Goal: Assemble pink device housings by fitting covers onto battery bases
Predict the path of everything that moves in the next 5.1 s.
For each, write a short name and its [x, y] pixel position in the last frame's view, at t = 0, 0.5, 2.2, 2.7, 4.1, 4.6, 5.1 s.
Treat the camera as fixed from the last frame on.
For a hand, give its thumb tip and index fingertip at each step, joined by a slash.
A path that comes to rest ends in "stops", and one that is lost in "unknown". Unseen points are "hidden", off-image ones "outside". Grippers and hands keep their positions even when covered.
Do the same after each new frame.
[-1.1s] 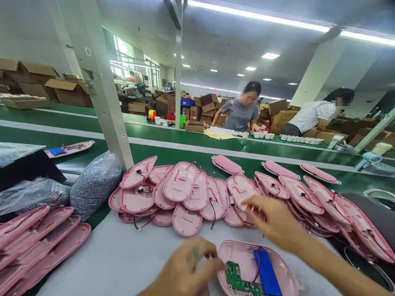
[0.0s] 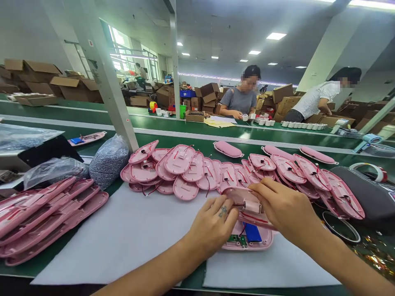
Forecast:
pink cover with wires: [251, 206] [249, 210] hidden [234, 204] hidden [236, 193] [233, 191]
strip of amber tape: hidden hidden hidden hidden hidden [226, 185] [217, 190]
left hand: [232, 216]/[235, 216] [228, 204]/[228, 199] unknown
right hand: [257, 191]/[249, 189] [255, 192]/[249, 191] outside [232, 196]/[233, 198] outside outside [232, 212]/[229, 212]

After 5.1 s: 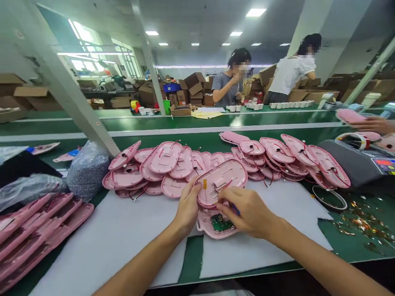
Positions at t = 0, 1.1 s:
left hand: [203, 183]/[204, 176] [199, 190]/[206, 184]
right hand: [219, 205]/[217, 205] [209, 199]/[225, 204]

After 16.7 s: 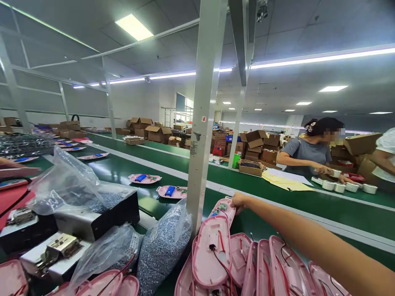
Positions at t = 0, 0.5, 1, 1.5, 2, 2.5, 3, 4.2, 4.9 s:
pink base with blue battery and circuit board: [223, 213] outside hidden hidden hidden hidden hidden hidden hidden
right hand: [227, 204]/[229, 206] [376, 162]/[380, 162] unknown

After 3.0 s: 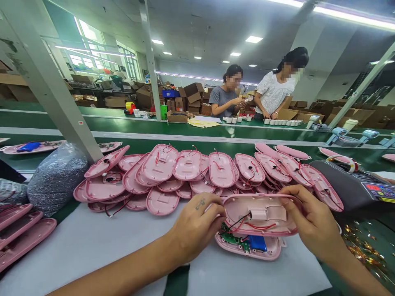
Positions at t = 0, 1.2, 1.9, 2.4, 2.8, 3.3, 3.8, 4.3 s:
pink cover with wires: [260, 215] hidden [230, 201] [235, 211] [232, 212] stops
right hand: [283, 198]/[279, 196] [367, 188]/[361, 192] [389, 204]/[392, 207] [231, 203]/[233, 209] [229, 202]/[229, 206] [230, 205]/[233, 211] [228, 203]/[233, 207] [228, 204]/[231, 207]

